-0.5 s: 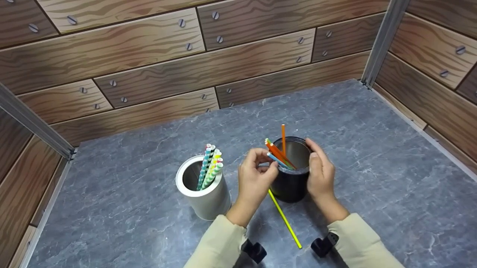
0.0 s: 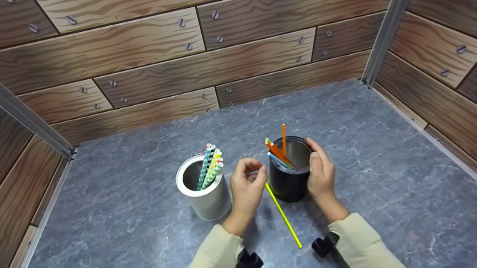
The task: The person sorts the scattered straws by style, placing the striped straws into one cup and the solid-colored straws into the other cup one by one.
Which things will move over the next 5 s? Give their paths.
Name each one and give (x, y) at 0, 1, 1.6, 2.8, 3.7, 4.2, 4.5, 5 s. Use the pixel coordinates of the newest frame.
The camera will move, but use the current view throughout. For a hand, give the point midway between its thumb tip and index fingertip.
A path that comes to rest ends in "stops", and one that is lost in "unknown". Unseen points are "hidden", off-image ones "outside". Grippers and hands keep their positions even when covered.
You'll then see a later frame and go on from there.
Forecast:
solid yellow straw: (281, 211) (281, 211) (281, 211) (263, 211) (258, 209) (256, 202) (256, 196) (253, 173)
left hand: (269, 169) (271, 188) (274, 191) (273, 194) (266, 191) (264, 185) (262, 179) (259, 164)

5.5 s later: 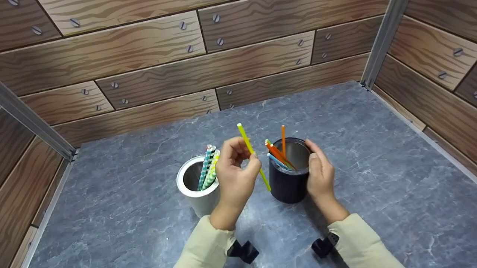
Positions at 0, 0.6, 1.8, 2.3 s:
solid yellow straw: (255, 159) (255, 153) (273, 153) (276, 157)
left hand: (258, 154) (254, 152) (279, 154) (278, 155)

